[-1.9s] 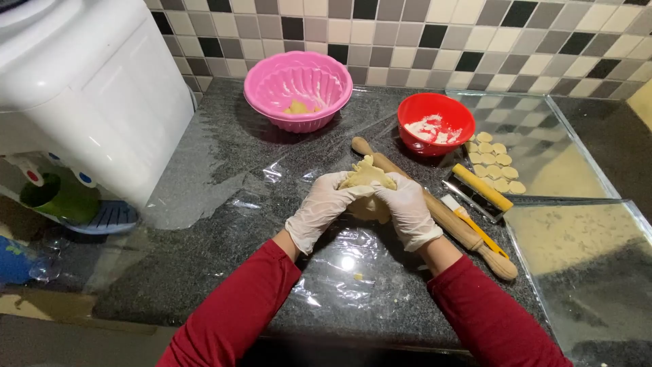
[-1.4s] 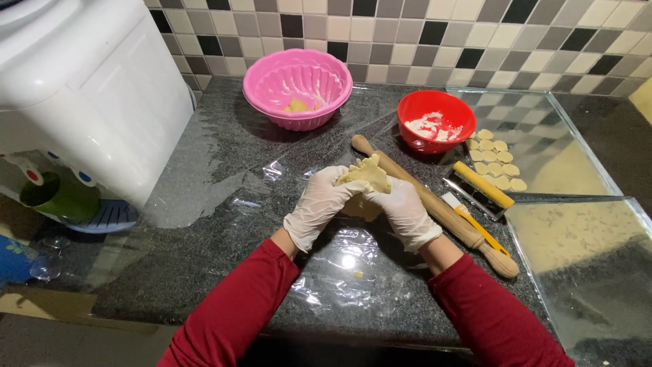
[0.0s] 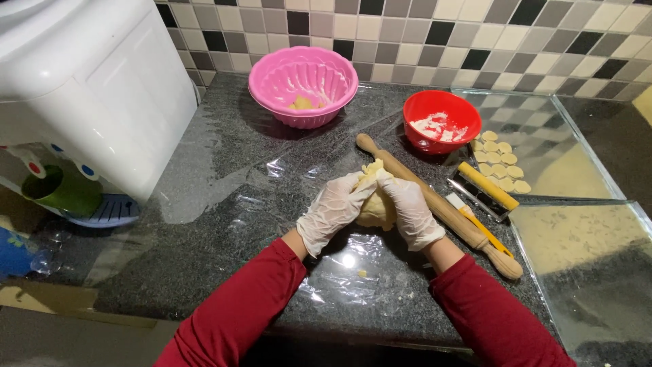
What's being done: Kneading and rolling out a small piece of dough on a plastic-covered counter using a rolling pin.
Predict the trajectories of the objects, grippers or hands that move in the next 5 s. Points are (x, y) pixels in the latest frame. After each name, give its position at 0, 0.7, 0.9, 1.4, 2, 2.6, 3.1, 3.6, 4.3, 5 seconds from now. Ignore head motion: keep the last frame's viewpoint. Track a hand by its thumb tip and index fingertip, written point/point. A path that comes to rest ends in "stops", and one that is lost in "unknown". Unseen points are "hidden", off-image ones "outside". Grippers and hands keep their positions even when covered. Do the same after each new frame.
flat piece of yellow dough: (374, 196) (368, 189) (367, 185) (368, 181) (366, 186) (365, 185) (364, 187) (363, 189) (364, 184) (372, 188)
left hand: (377, 186)/(377, 178) (366, 169)/(368, 171) (377, 163)/(372, 171) (373, 178)/(364, 166) (375, 178)/(372, 170) (365, 165)/(360, 170) (376, 171)/(369, 164) (368, 175)/(366, 159) (366, 178)/(364, 166) (375, 193)/(369, 181)
right hand: (366, 173)/(366, 172) (352, 171)/(353, 171) (349, 187)/(354, 184) (350, 176)/(358, 185) (351, 197)/(355, 183) (340, 212)/(346, 206) (360, 187)/(370, 190) (353, 184)/(360, 186) (357, 186)/(365, 189) (376, 170)/(380, 178)

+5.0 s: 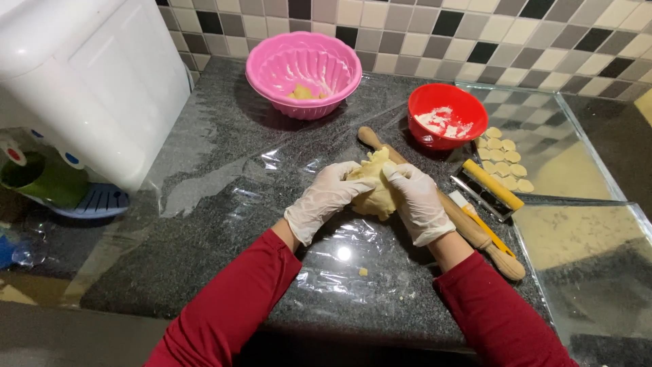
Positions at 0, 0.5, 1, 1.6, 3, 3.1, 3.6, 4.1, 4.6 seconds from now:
left hand: (378, 189)/(372, 176) (374, 189)/(371, 185) (384, 182)/(375, 189) (374, 175)/(367, 161) (373, 180)/(366, 166) (375, 179)/(371, 163) (387, 187)/(378, 172) (381, 178)/(374, 169) (380, 178)/(376, 172)
right hand: (380, 166)/(384, 173) (365, 175)/(371, 174) (373, 166)/(374, 178) (370, 179)/(380, 187) (345, 180)/(355, 179) (351, 179)/(362, 184) (356, 181)/(351, 171) (368, 183)/(371, 188) (354, 178)/(362, 175)

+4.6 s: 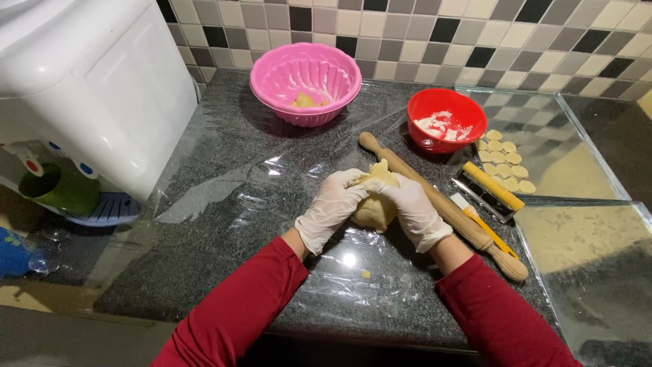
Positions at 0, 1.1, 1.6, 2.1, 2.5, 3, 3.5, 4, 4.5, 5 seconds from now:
flat piece of yellow dough: (375, 197) (391, 171) (363, 189) (384, 182) (379, 183) (377, 196) stops
left hand: (380, 182)/(377, 176) (385, 190)/(378, 178) (376, 190)/(367, 150) (372, 181)/(348, 139) (378, 184)/(375, 174) (381, 181)/(375, 172) (364, 163)/(368, 164) (372, 178)/(372, 178) (369, 175)/(373, 178) (378, 176)/(376, 178)
right hand: (354, 182)/(362, 180) (403, 150)/(399, 148) (376, 177)/(384, 155) (381, 173)/(387, 165) (375, 178)/(385, 169) (379, 181)/(387, 185) (370, 185)/(380, 182) (354, 194)/(361, 180) (360, 187)/(369, 182) (365, 186)/(368, 172)

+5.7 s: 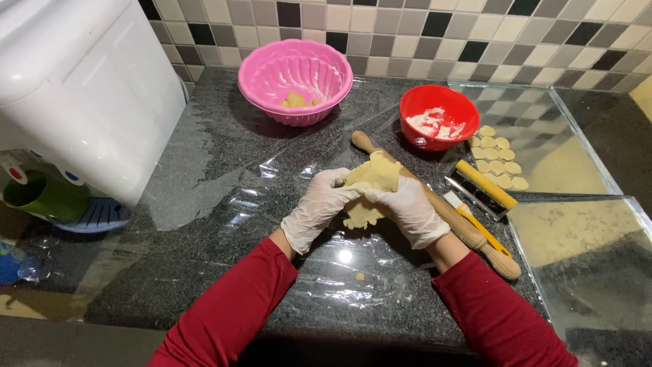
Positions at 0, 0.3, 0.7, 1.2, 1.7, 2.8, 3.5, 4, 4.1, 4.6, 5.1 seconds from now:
left hand: (382, 188)/(373, 186) (374, 187)/(370, 182) (376, 190)/(370, 181) (374, 171)/(369, 165) (378, 184)/(371, 169) (375, 182)/(371, 172) (373, 180)/(366, 183) (371, 179)/(367, 178) (373, 177)/(367, 178) (375, 182)/(369, 180) (367, 169)/(365, 169)
right hand: (354, 189)/(360, 180) (347, 196)/(350, 182) (360, 187)/(365, 178) (357, 187)/(359, 176) (342, 186)/(350, 182) (350, 186)/(363, 188) (345, 188)/(356, 190) (378, 169)/(381, 167) (378, 170)/(379, 162) (373, 177)/(372, 172) (360, 186)/(364, 171)

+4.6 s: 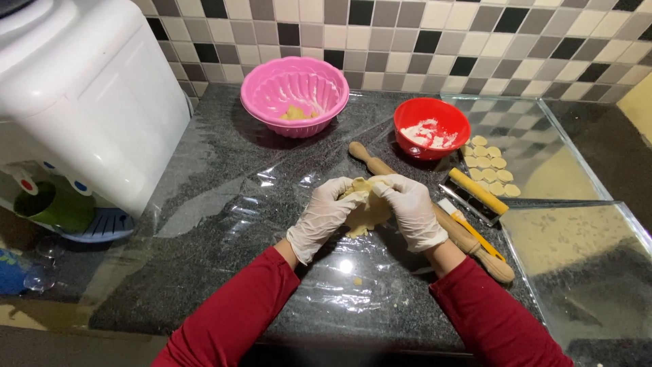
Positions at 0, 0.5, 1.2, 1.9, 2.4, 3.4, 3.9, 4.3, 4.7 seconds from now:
flat piece of yellow dough: (366, 206) (357, 195) (357, 225) (374, 247) (349, 250) stops
wooden rolling pin: (431, 211) (431, 211) (427, 212) (419, 204) (390, 220) (381, 258) (379, 268) (377, 234) (380, 241)
left hand: (370, 191)/(365, 189) (362, 179)/(360, 178) (340, 195)/(334, 188) (375, 264)/(376, 196) (337, 172)/(342, 161) (346, 241)/(351, 206) (339, 274)/(345, 231) (363, 216)/(349, 185) (359, 221)/(354, 191)
right hand: (368, 186)/(367, 182) (355, 195)/(359, 181) (382, 196)/(397, 185) (395, 198)/(396, 178) (379, 222)/(370, 202) (335, 265)/(343, 221) (379, 278)/(391, 243) (381, 212)/(389, 191) (375, 222)/(391, 201)

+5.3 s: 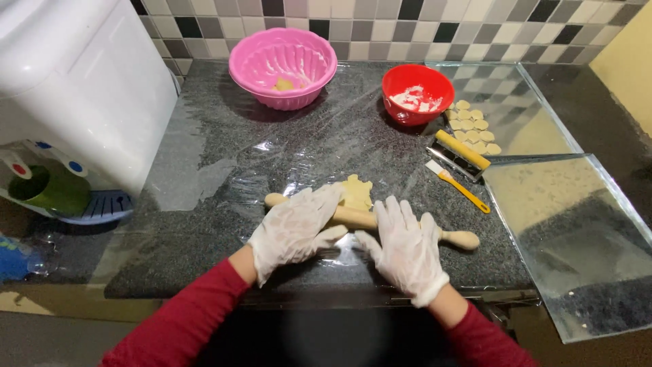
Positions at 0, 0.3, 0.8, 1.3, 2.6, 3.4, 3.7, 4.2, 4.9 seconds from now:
wooden rolling pin: (371, 221) (375, 193) (375, 195) (370, 234) (371, 215) (369, 178) (369, 188) (369, 233) (370, 175)
left hand: (340, 235)/(341, 190) (363, 172)/(350, 147) (360, 175)/(353, 150) (340, 259)/(340, 210) (356, 224)/(346, 176) (355, 140)/(343, 131) (354, 162)/(351, 141) (351, 280)/(341, 219) (357, 140)/(345, 114)
right hand: (357, 237)/(379, 202) (366, 177)/(372, 161) (356, 179)/(369, 162) (351, 267)/(365, 227) (350, 225)/(364, 190) (355, 153)/(364, 134) (354, 167)/(358, 150) (349, 287)/(359, 231) (353, 141)/(359, 130)

